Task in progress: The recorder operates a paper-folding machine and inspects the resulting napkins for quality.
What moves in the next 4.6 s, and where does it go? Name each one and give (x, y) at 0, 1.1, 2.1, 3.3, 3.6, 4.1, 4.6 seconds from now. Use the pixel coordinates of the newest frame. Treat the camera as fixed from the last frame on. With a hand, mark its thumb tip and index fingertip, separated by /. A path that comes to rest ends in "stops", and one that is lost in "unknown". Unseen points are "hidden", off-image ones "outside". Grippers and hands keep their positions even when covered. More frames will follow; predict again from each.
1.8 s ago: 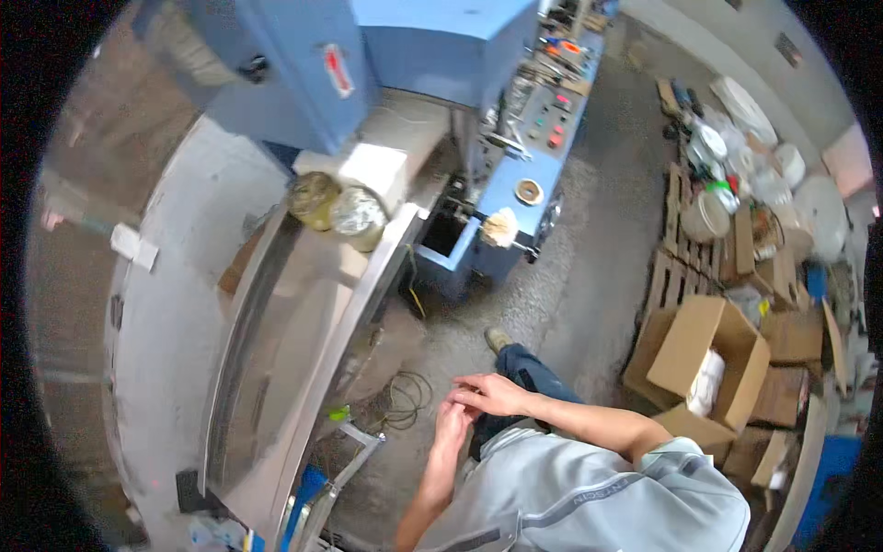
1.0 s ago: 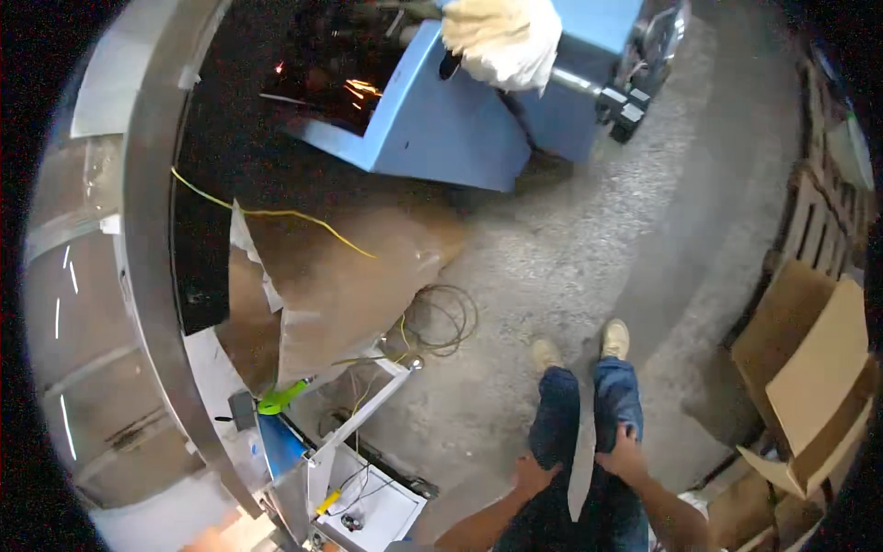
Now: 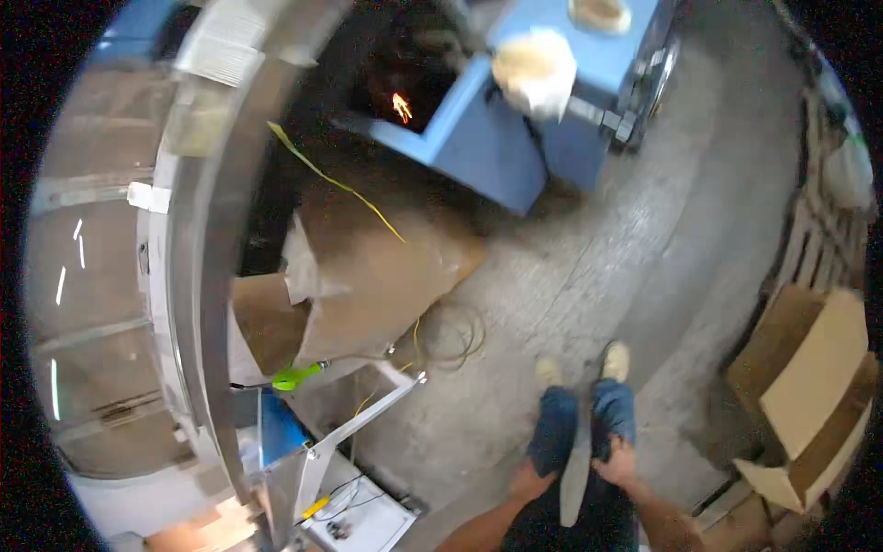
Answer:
left hand: (559, 473)/(537, 457) (522, 509)/(536, 506) (197, 121)/(211, 139) (214, 125)/(234, 126) (180, 184)/(188, 176) (248, 322)/(267, 348) (480, 367)/(484, 376)
right hand: (595, 466)/(619, 437) (644, 427)/(650, 421) (670, 376)/(655, 386) (673, 364)/(658, 368) (668, 354)/(649, 358) (697, 318)/(689, 330) (687, 0)/(693, 12)

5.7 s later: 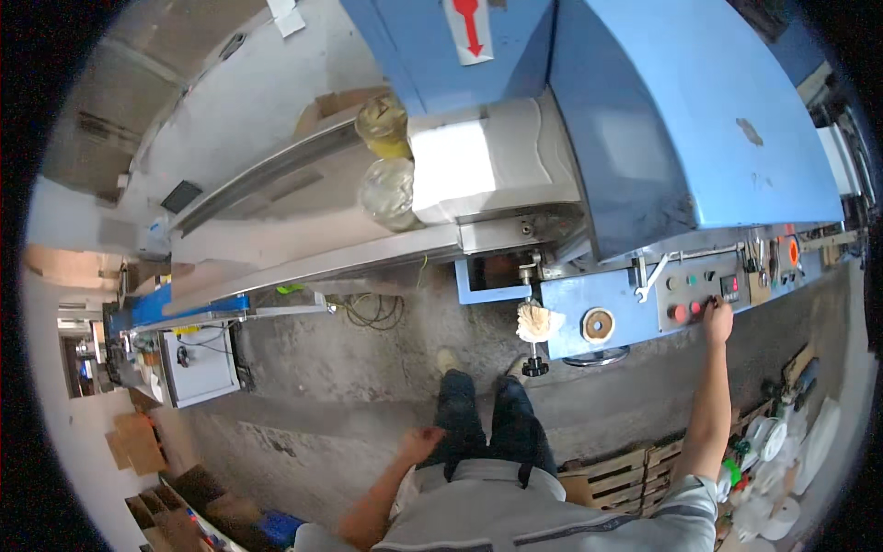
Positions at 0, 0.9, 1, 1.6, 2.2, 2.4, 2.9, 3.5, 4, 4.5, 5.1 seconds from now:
left hand: (445, 434)/(442, 434) (424, 417)/(425, 423) (425, 416)/(425, 421) (429, 408)/(428, 408) (347, 214)/(345, 200) (368, 159)/(351, 138) (402, 143)/(380, 103) (389, 146)/(383, 104) (365, 144)/(360, 114) (356, 205)/(358, 189) (315, 165)/(320, 163)
right hand: (717, 302)/(720, 297) (691, 337)/(692, 334) (691, 337)/(692, 333) (690, 328)/(688, 325) (598, 395)/(593, 395) (543, 384)/(537, 383) (473, 352)/(464, 350) (471, 332)/(463, 330) (469, 323)/(462, 321) (364, 234)/(364, 180) (399, 258)/(396, 254)

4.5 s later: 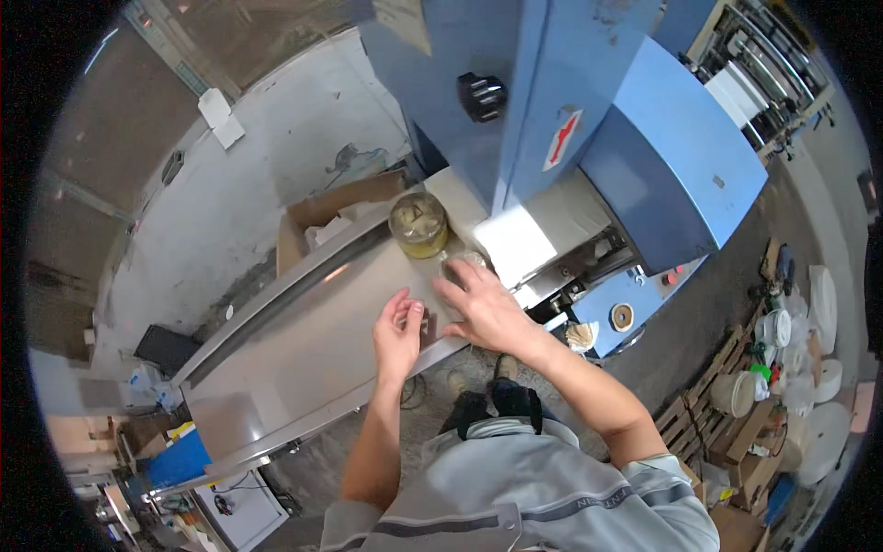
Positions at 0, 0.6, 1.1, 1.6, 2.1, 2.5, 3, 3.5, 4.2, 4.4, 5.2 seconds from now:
white paper napkin: hidden hidden hidden hidden hidden hidden (470, 273) (488, 307) (481, 331) (487, 330) (482, 321)
left hand: (420, 305)/(410, 290) (396, 280)/(394, 277) (502, 125)/(463, 92) (441, 142)/(406, 103) (506, 300)/(495, 290) (500, 293)/(496, 290) (448, 294)/(449, 290) (486, 361)/(483, 344) (503, 354)/(498, 345) (509, 358)/(501, 348) (435, 326)/(433, 331)
right hand: (457, 327)/(446, 281) (507, 333)/(504, 331) (561, 350)/(556, 350) (540, 348)/(535, 347) (546, 360)/(540, 358) (545, 358)/(539, 357) (536, 354)/(529, 352) (504, 324)/(487, 309) (506, 345)/(491, 317) (505, 341)/(492, 316) (537, 301)/(519, 303)

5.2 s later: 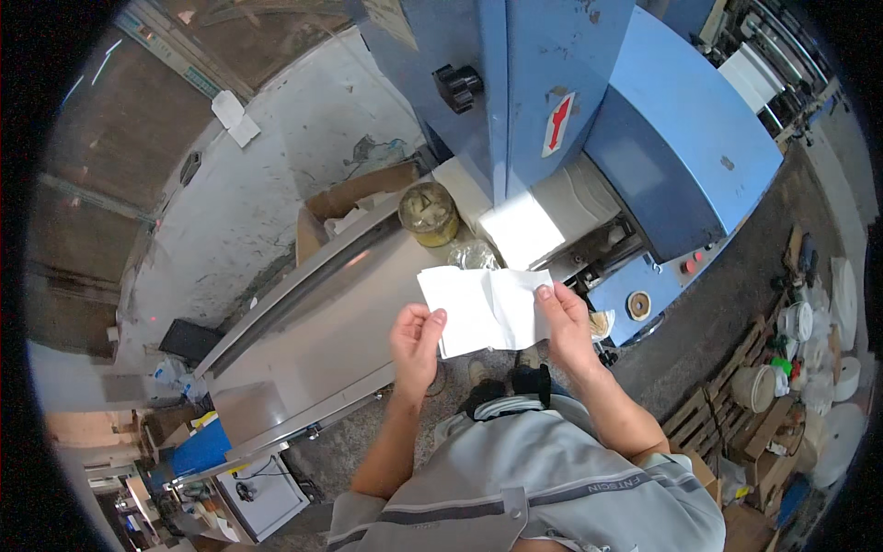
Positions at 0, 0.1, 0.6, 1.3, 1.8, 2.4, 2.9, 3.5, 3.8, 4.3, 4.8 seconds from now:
white paper napkin: (488, 309) (485, 302) (494, 275) (423, 342) (402, 351) (457, 260) (476, 257) (465, 235) stops
white paper napkin with gold logo: hidden hidden (431, 305) (400, 314) (400, 314) (400, 314) (400, 314) (400, 314) (393, 306) (337, 315) (343, 318)
left hand: (444, 314)/(441, 318) (431, 305)/(430, 309) (405, 292)/(399, 290) (414, 333)/(422, 327) (410, 356)/(415, 345) (404, 272)/(411, 272) (420, 240)/(425, 251) (418, 280)/(405, 264) (408, 298)/(404, 294) (382, 312)/(387, 311) (396, 329)/(396, 310)
right hand: (545, 289)/(527, 290) (551, 281)/(535, 283) (558, 264)/(549, 263) (461, 342)/(442, 319) (451, 339)/(445, 339) (538, 227)/(548, 227) (547, 211)/(559, 210) (555, 234)/(569, 222) (474, 310)/(477, 299) (399, 335)/(398, 315) (409, 306)/(410, 294)

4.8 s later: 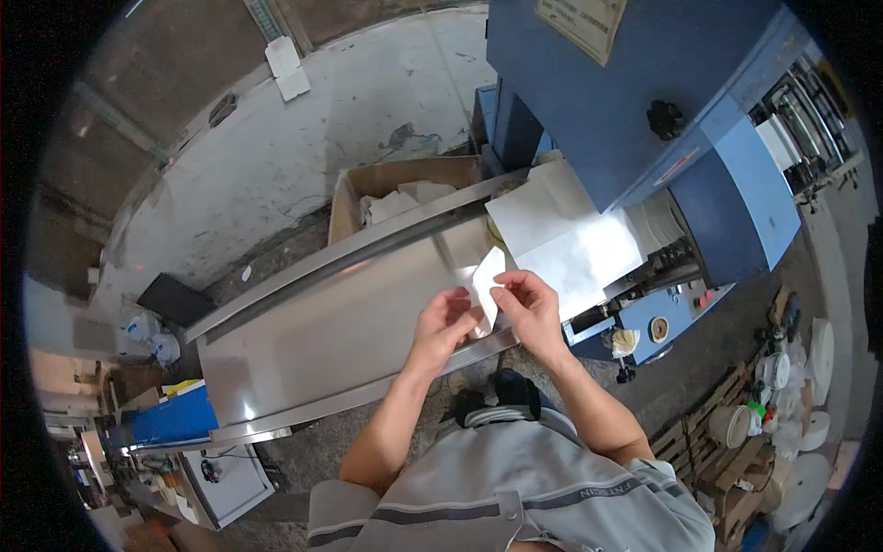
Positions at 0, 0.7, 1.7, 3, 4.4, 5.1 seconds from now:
white paper napkin with gold logo: (487, 287) (477, 288) (480, 275) (499, 281) (461, 289) (461, 289)
left hand: (481, 314)/(476, 296) (449, 285)/(458, 283) (426, 305)/(422, 298) (456, 280)/(451, 275) (656, 154)/(651, 98) (683, 138)/(659, 99)
right hand: (501, 292)/(500, 281) (517, 304)/(507, 299) (546, 257)/(532, 265) (553, 244)/(544, 258) (556, 319)/(556, 287) (613, 213)/(642, 191)

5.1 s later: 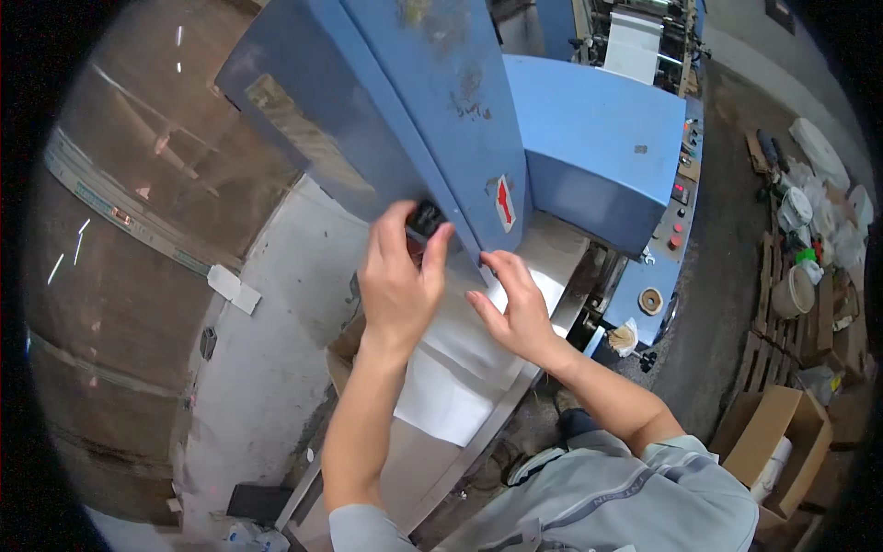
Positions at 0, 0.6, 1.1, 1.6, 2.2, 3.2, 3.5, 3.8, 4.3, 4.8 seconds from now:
black star knob: (424, 222) (429, 221) (425, 224) (432, 223) (427, 225) (365, 298) (274, 385) (404, 436) (380, 430) hidden
blue hinged machine door: (338, 138) (338, 138) (338, 138) (338, 138) (338, 136) (311, 180) (250, 258) (262, 288) stops
left hand: (451, 221)/(415, 205) (461, 219)/(423, 207) (449, 211)/(421, 211) (430, 206)/(437, 220) (417, 202)/(442, 235) (356, 279)/(383, 299) (281, 382)/(291, 382) (415, 436)/(403, 430) (424, 377)/(412, 366) (485, 218)/(480, 205)
right hand: (482, 297)/(493, 258) (478, 300)/(493, 255) (477, 301)/(494, 255) (478, 301)/(494, 255) (476, 303)/(491, 256) (441, 326)/(443, 304) (366, 367)/(364, 352) (313, 377)/(315, 365) (450, 415)/(439, 405) (529, 401)/(523, 394)

